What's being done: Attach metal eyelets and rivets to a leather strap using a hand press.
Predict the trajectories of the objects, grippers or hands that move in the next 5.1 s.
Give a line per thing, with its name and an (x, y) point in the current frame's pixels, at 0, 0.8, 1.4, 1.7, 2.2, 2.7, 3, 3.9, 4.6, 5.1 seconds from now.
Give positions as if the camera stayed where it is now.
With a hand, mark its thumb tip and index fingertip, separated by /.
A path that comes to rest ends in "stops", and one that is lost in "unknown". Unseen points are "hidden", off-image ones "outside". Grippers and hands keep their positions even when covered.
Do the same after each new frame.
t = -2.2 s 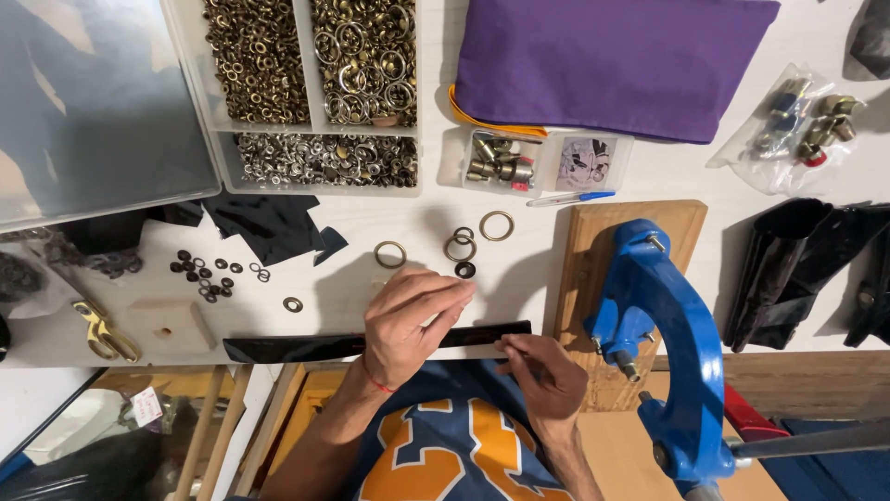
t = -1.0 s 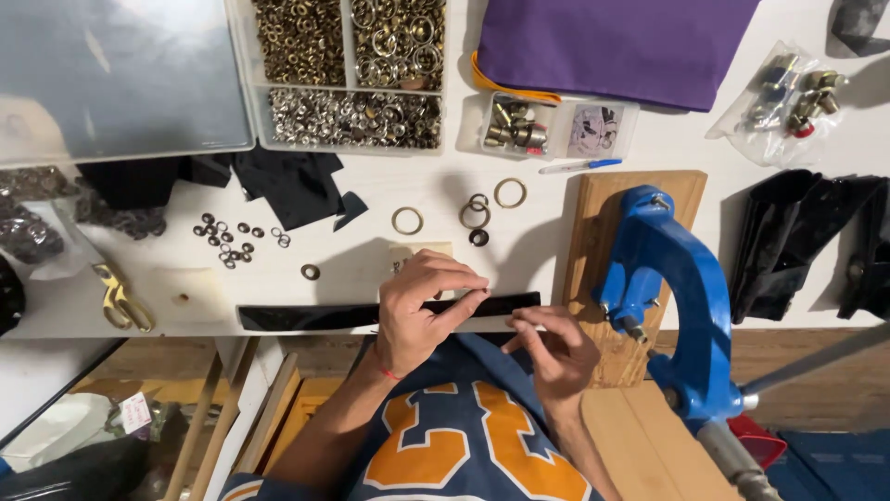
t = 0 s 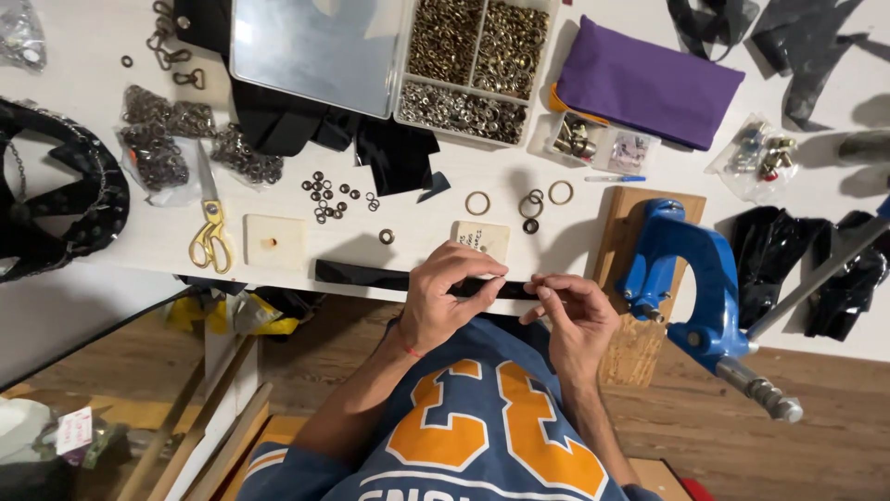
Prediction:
small metal rivet piece: (535, 288) (526, 251) (524, 286) (517, 305) (511, 304) (508, 287) (506, 283) (547, 119) (534, 94) hidden
left hand: (499, 281)/(500, 269) (486, 247)/(485, 233) (513, 298)/(510, 285) (509, 313)/(506, 301) (504, 312)/(500, 298) (492, 299)/(499, 284) (487, 297)/(501, 281) (452, 148)/(449, 144) (473, 95)/(460, 105) (470, 98)/(460, 87)
right hand: (545, 291)/(549, 283) (530, 251)/(539, 244) (532, 288)/(534, 282) (526, 308)/(526, 302) (518, 306)/(518, 300) (512, 293)/(509, 287) (512, 291)/(513, 282) (546, 117)/(556, 112) (534, 101)/(541, 90) (517, 112)/(524, 102)

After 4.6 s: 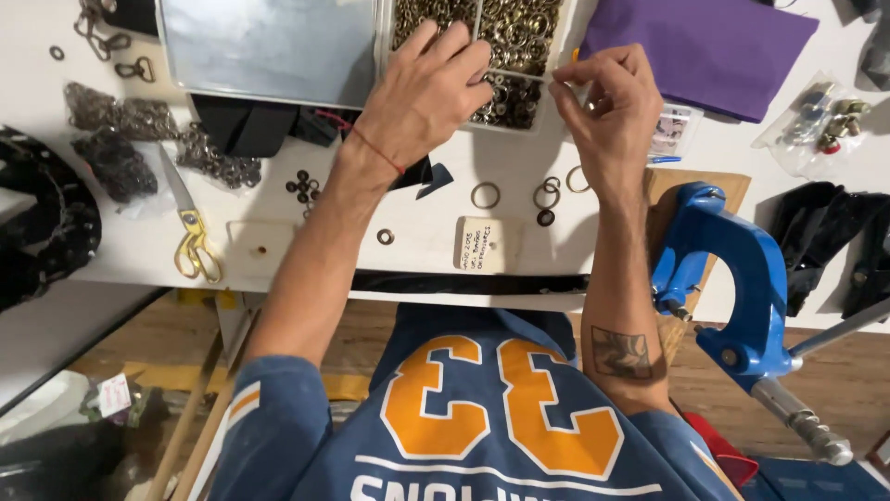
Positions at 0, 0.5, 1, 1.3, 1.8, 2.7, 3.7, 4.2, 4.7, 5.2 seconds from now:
small brass rivet post: hidden hidden hidden hidden hidden hidden hidden (432, 28) (472, 205) (485, 406)
small metal rivet piece: hidden (474, 94) (460, 108) (446, 133) (406, 165) (413, 150) (418, 153) (392, 151) (426, 210) (462, 471)
left hand: (478, 89)/(463, 100) (475, 94)/(463, 83) (448, 113)/(456, 102) (438, 140)/(441, 130) (399, 170)/(396, 164) (404, 152)/(403, 147) (410, 155)/(407, 151) (382, 152)/(379, 146) (414, 222)/(409, 212) (452, 473)/(440, 453)
right hand: (552, 88)/(560, 76) (531, 101)/(540, 90) (533, 110)/(539, 95) (540, 126)/(543, 113) (505, 112)/(491, 104) (515, 109)/(498, 88) (447, 30)/(448, 11) (442, 38)/(444, 30) (461, 214)/(492, 197) (472, 419)/(507, 400)

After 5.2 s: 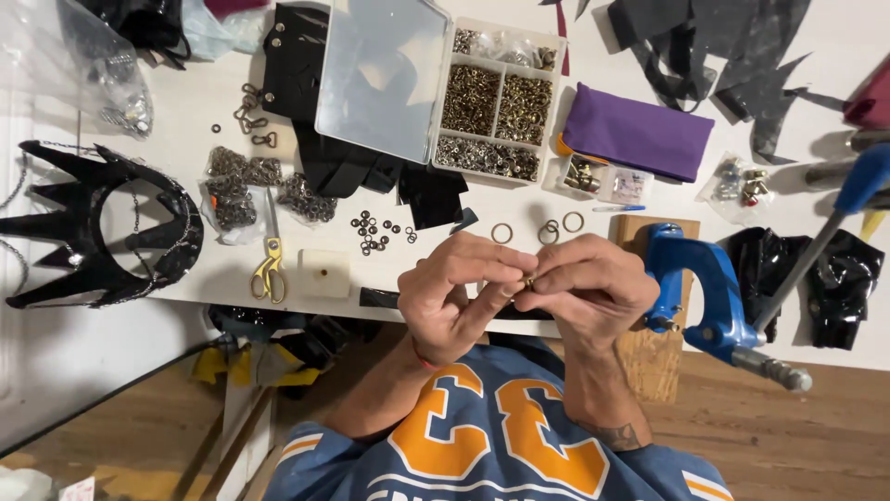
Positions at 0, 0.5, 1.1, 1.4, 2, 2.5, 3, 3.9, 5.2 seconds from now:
small brass rivet post: (530, 283) (541, 338) (548, 341) (548, 334) (533, 300) (546, 262) (558, 256) (572, 266) (592, 290)
small metal rivet piece: (524, 280) (541, 350) (549, 356) (550, 350) (475, 211) (498, 154) hidden hidden hidden
left hand: (518, 282)/(509, 269) (532, 344)/(529, 337) (543, 351)/(539, 344) (543, 337)/(541, 323) (471, 213)/(471, 207) (496, 154)/(490, 149) (519, 106)/(515, 109) (535, 110)/(531, 105) (590, 282)/(593, 272)
right hand: (521, 294)/(545, 277) (538, 334)/(557, 335) (544, 338)/(562, 341) (548, 331)/(561, 330) (535, 305)/(542, 301) (551, 263)/(555, 254) (563, 258)/(565, 251) (573, 269)/(576, 262) (597, 290)/(597, 287)

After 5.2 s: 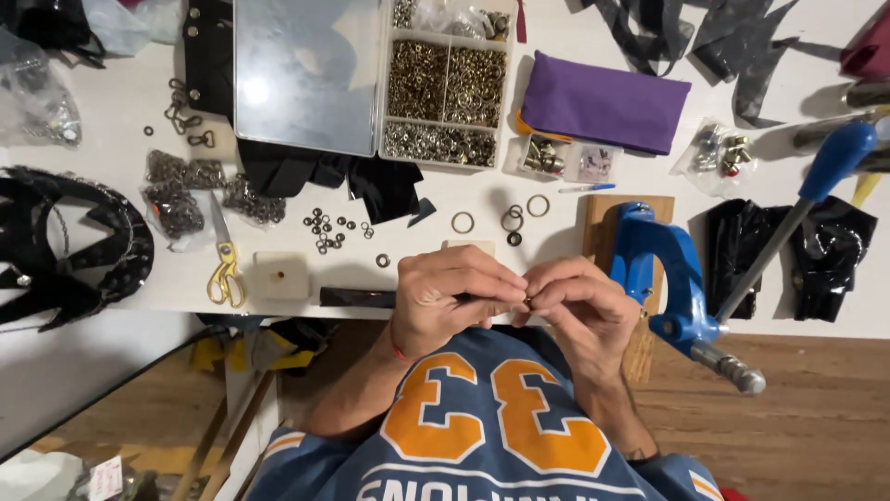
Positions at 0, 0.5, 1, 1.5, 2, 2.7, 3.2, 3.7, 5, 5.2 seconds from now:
black glossy leather scrap: (384, 188) (384, 188) (384, 188) (384, 188) (384, 188) (384, 188) (384, 188) (384, 188) (355, 173) (374, 183)
small brass rivet post: (530, 302) (545, 331) (549, 343) (558, 347) (569, 366) (523, 376) hidden hidden (518, 267) (518, 267)
small metal rivet cap: (524, 298) (543, 333) (551, 350) (564, 361) (575, 388) (520, 385) hidden hidden (414, 262) (414, 262)
left hand: (518, 301)/(519, 291) (531, 328)/(529, 320) (534, 341)/(538, 335) (550, 348)/(552, 337) (558, 373)/(557, 365) (513, 393)/(508, 383) (542, 418)/(534, 419) (456, 332)/(451, 324) (344, 188)/(340, 187) (370, 225)/(366, 223)
right hand: (535, 302)/(535, 298) (542, 333)/(550, 326) (544, 337)/(554, 331) (553, 333)/(563, 332) (566, 352)/(599, 340) (525, 377)/(529, 365) (552, 402)/(554, 393) (527, 340)/(522, 334) (436, 275)/(439, 257) (391, 280)/(394, 231)

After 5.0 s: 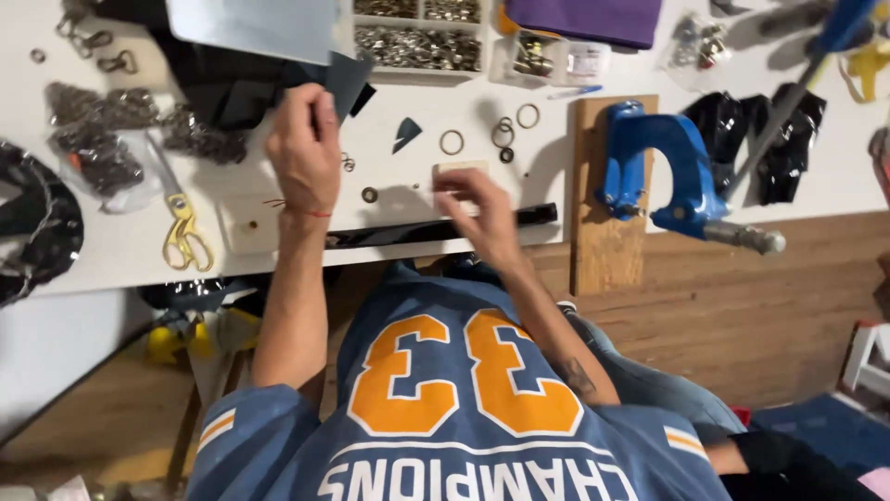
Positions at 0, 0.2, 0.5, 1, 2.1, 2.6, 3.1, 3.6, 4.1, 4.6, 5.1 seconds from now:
black glossy leather scrap: (343, 81) (379, 79) (441, 234) (448, 247) (404, 235) (414, 227) (427, 215) (421, 199) (421, 195) (423, 188) (371, 203)
clear pen with blue cap: (574, 92) (574, 92) (574, 92) (562, 91) (461, 97) (479, 185) (426, 238) (418, 234) (420, 221) (420, 205) (487, 134)
left hand: (331, 101)/(327, 100) (378, 135)/(374, 131) (458, 244)/(448, 205) (445, 225)/(438, 211) (397, 219)/(358, 189) (391, 201)/(388, 189) (404, 215)/(398, 198) (400, 216)/(389, 212) (400, 212)/(394, 207) (405, 203)/(405, 193) (345, 191)/(344, 188)
right hand: (442, 197)/(442, 177) (409, 196)/(400, 143) (455, 232)/(441, 221) (574, 107)/(571, 96) (462, 105)/(479, 103) (478, 170)/(476, 164) (419, 238)/(443, 254) (411, 230)/(434, 246) (413, 221)/(429, 237) (419, 211)/(428, 228) (470, 150)/(478, 153)

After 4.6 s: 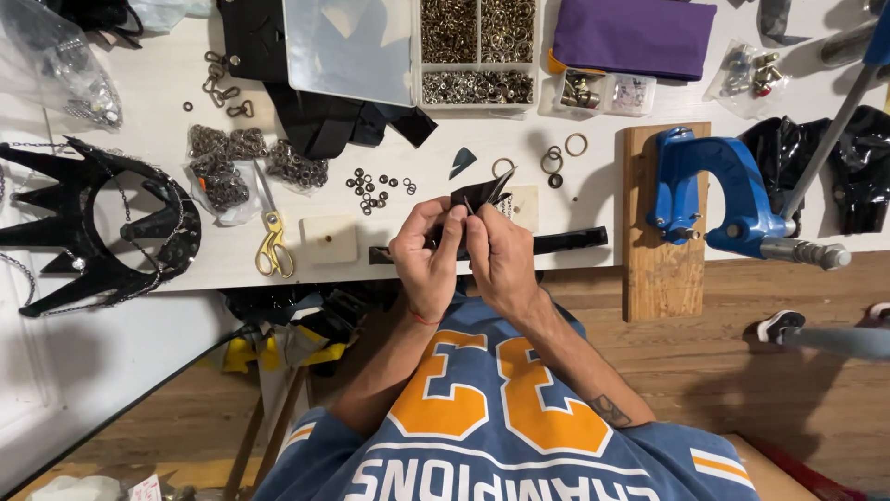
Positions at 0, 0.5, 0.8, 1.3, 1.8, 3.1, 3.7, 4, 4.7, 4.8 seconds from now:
black glossy leather scrap: (474, 200) (429, 216) (438, 248) (467, 252) (541, 289) (566, 296) (477, 307) (458, 296) (520, 285) (527, 283)
clear pen with blue cap: (471, 213) (535, 157) (518, 129) stops
small metal rivet cap: (472, 210) (472, 210) (472, 210) (472, 210) (472, 210) (472, 210) (473, 210) (471, 211) (530, 274) (538, 277)
left hand: (459, 212)/(458, 204) (407, 203)/(406, 201) (415, 222)/(413, 220) (453, 227)/(449, 221) (544, 261)/(537, 247) (575, 286)/(566, 273) (465, 292)/(461, 286) (441, 281)/(438, 277) (523, 281)/(518, 266) (531, 286)/(525, 271)
right hand: (470, 219)/(478, 236) (520, 172)/(527, 175) (530, 144)/(538, 126) (577, 205)/(582, 199) (569, 250)/(556, 248) (586, 278)/(630, 257) (481, 215)/(479, 206) (476, 214)/(479, 210) (534, 282)/(543, 272) (539, 285)/(548, 274)

